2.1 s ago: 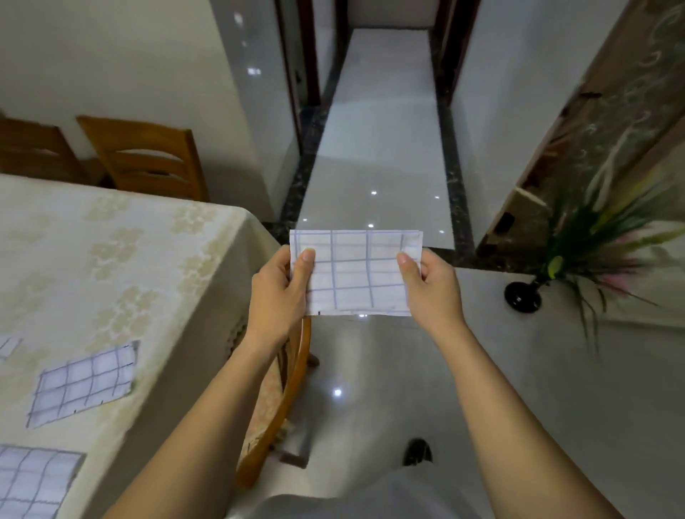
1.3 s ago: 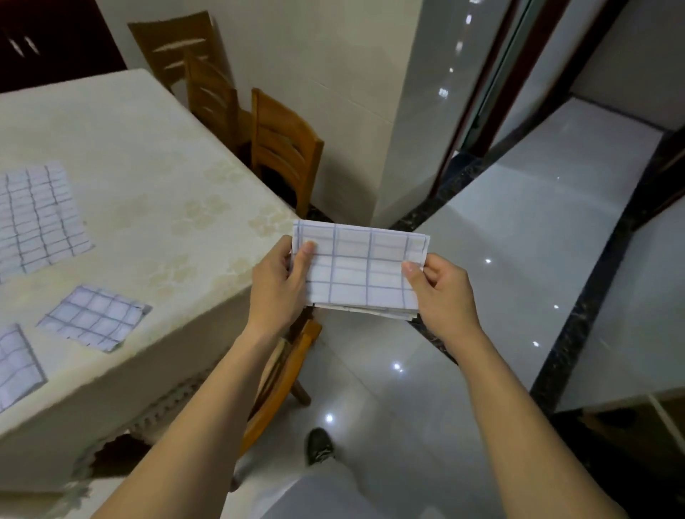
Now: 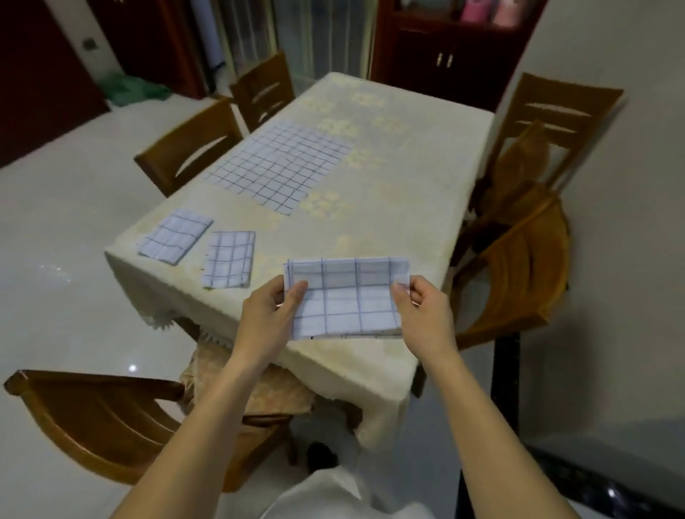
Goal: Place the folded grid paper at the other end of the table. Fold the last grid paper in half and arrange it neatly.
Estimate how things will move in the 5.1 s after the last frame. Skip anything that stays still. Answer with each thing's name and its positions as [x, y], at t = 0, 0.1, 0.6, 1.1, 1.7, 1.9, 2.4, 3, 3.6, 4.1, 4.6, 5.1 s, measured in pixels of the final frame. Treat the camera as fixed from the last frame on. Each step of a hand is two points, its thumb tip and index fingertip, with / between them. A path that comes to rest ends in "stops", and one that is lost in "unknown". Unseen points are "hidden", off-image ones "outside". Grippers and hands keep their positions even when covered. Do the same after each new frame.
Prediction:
folded grid paper: [347, 297] [344, 280] [297, 264] [299, 267] [301, 273] [298, 271] [298, 271] [298, 271] [298, 271] [298, 271] hidden hidden
left hand: [302, 280]/[309, 289] [300, 266]/[308, 277] [254, 262]/[257, 271] [266, 257]/[266, 265] [267, 267]/[255, 265] [268, 274]/[265, 268] [259, 257]/[257, 259] [217, 371]/[211, 365] outside outside outside outside
right hand: [395, 284]/[393, 298] [390, 266]/[389, 279] [329, 239]/[325, 244] [323, 263]/[326, 269] [328, 271]/[336, 269] [335, 277]/[339, 279] [320, 245]/[320, 247] [279, 337]/[275, 331] outside outside outside outside

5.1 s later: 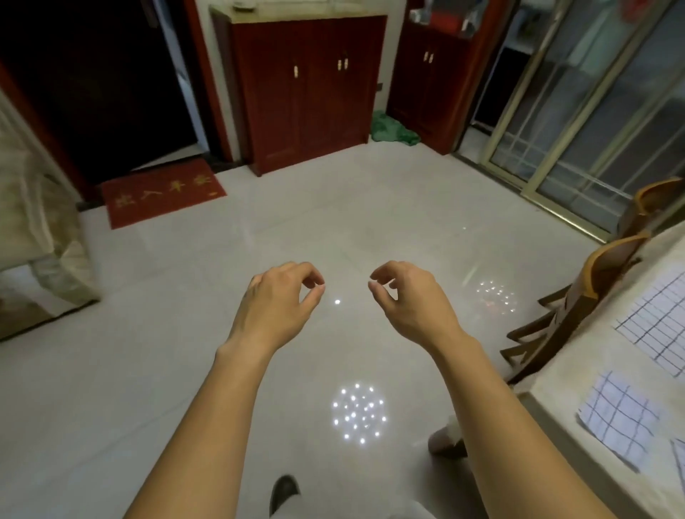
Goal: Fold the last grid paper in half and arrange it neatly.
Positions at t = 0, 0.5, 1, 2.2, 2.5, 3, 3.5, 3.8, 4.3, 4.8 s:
left hand: [318, 285]/[319, 284] [389, 205]/[389, 207] [455, 157]/[454, 160] [553, 93]/[553, 95] [575, 97]/[576, 97] [633, 90]/[633, 91] outside outside outside outside
right hand: [373, 283]/[373, 280] [432, 219]/[431, 221] [490, 165]/[488, 169] [586, 101]/[584, 104] [603, 106]/[601, 109] [662, 100]/[658, 104] outside outside outside outside

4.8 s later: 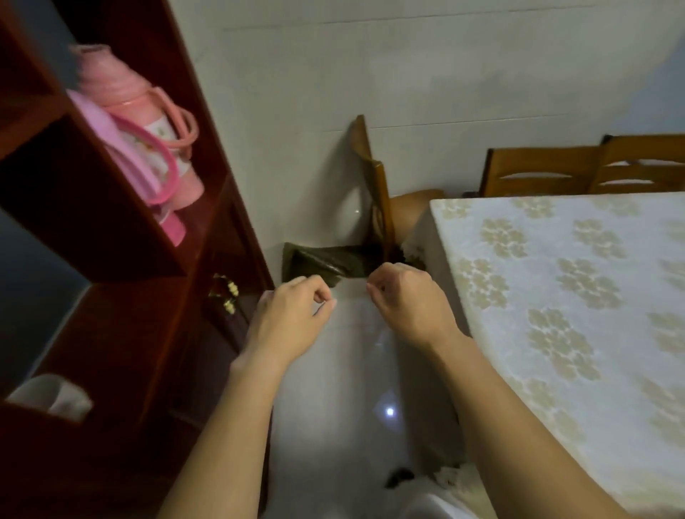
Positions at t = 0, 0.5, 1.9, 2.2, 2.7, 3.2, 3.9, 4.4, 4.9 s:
large grid paper sheet: [664, 372] [664, 372] [664, 372] outside outside outside [618, 351] [592, 356] [572, 351]
left hand: [333, 299]/[328, 300] [381, 191]/[377, 193] outside outside outside [665, 314]/outside [548, 258]/[575, 258] [549, 269]/[572, 265] [561, 275]/[579, 268]
right hand: [368, 283]/[367, 282] [410, 178]/[410, 181] outside outside outside outside [561, 286]/[577, 306] [531, 267]/[553, 285] [556, 281]/[586, 298]

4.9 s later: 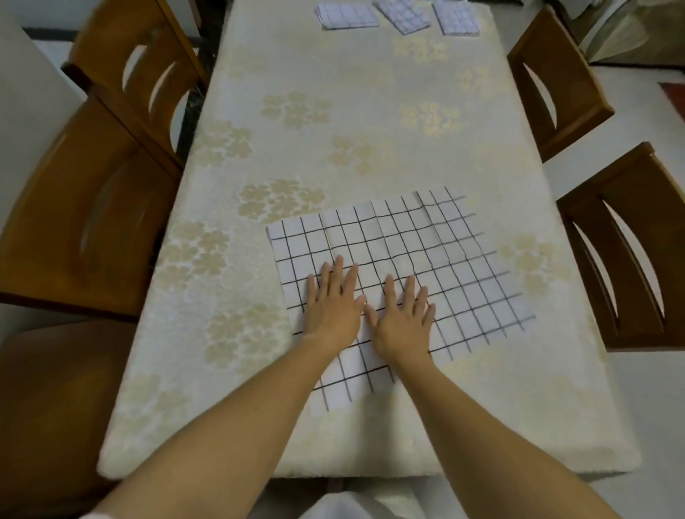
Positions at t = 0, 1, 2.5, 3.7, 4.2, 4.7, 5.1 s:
large grid paper sheet: [391, 284] [377, 274] [374, 278] [385, 272] [399, 264] [386, 256] [332, 267]
left hand: [360, 294]/[349, 262] [356, 269]/[348, 238] [349, 302]/[340, 266] [396, 269]/[381, 236] [387, 247]/[376, 220] [384, 253]/[376, 225] [326, 216]/[337, 224]
right hand: [368, 303]/[393, 278] [393, 269]/[410, 241] [370, 302]/[382, 270] [468, 259]/[486, 265] [495, 239]/[495, 251] [438, 192]/[445, 215] [327, 200]/[332, 221]

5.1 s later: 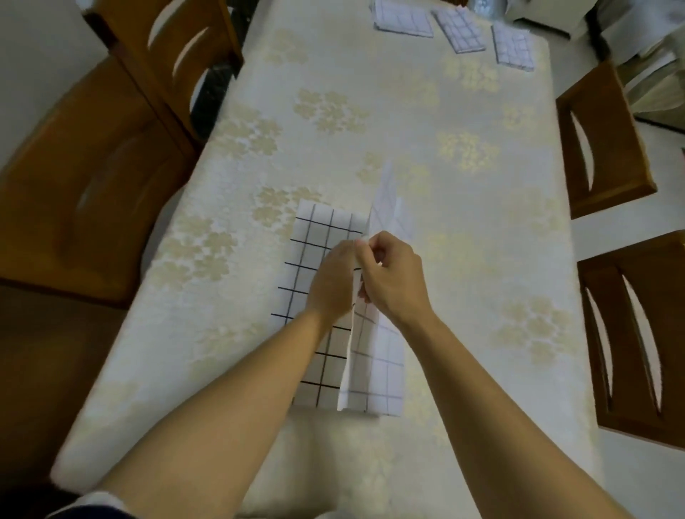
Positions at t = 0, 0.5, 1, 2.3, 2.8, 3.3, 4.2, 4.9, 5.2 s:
large grid paper sheet: [353, 316] [338, 309] [336, 308] [332, 310] [339, 305] stops
left hand: [353, 248]/[360, 255] [295, 259]/[299, 270] [287, 287]/[279, 269] [283, 316]/[271, 273] [338, 327]/[326, 287] [385, 344]/[386, 304] [393, 358]/[387, 321] [354, 353]/[341, 312] [366, 365]/[352, 316]
right hand: [361, 239]/[362, 261] [303, 261]/[305, 274] [350, 325]/[365, 288] [340, 346]/[361, 304] [350, 339]/[375, 302] [389, 305]/[395, 277] [401, 275]/[409, 249] [379, 359]/[397, 310] [378, 369]/[397, 312]

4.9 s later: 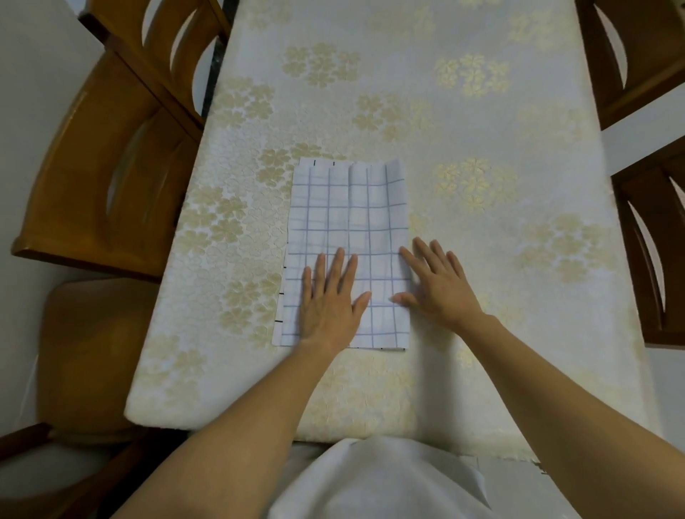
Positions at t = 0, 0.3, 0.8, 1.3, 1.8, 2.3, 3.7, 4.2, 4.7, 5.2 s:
large grid paper sheet: [345, 251] [346, 250] [346, 252] [346, 250] [346, 251] [344, 249] [350, 250] [365, 251] [384, 252] [398, 253]
left hand: [366, 289]/[348, 253] [378, 299]/[359, 256] [411, 333]/[402, 282] [419, 281]/[408, 239] [422, 277]/[404, 235] [417, 276]/[404, 239] [311, 235]/[283, 220] [313, 244]/[307, 259] [391, 310]/[392, 320] [362, 253]/[362, 248]
right hand: [392, 294]/[406, 247] [392, 303]/[406, 248] [410, 237]/[412, 211] [405, 215]/[403, 192] [406, 198]/[408, 174] [388, 195]/[384, 172] [397, 238]/[407, 245] [411, 223]/[417, 224] [376, 193]/[370, 194] [393, 196]/[386, 190]

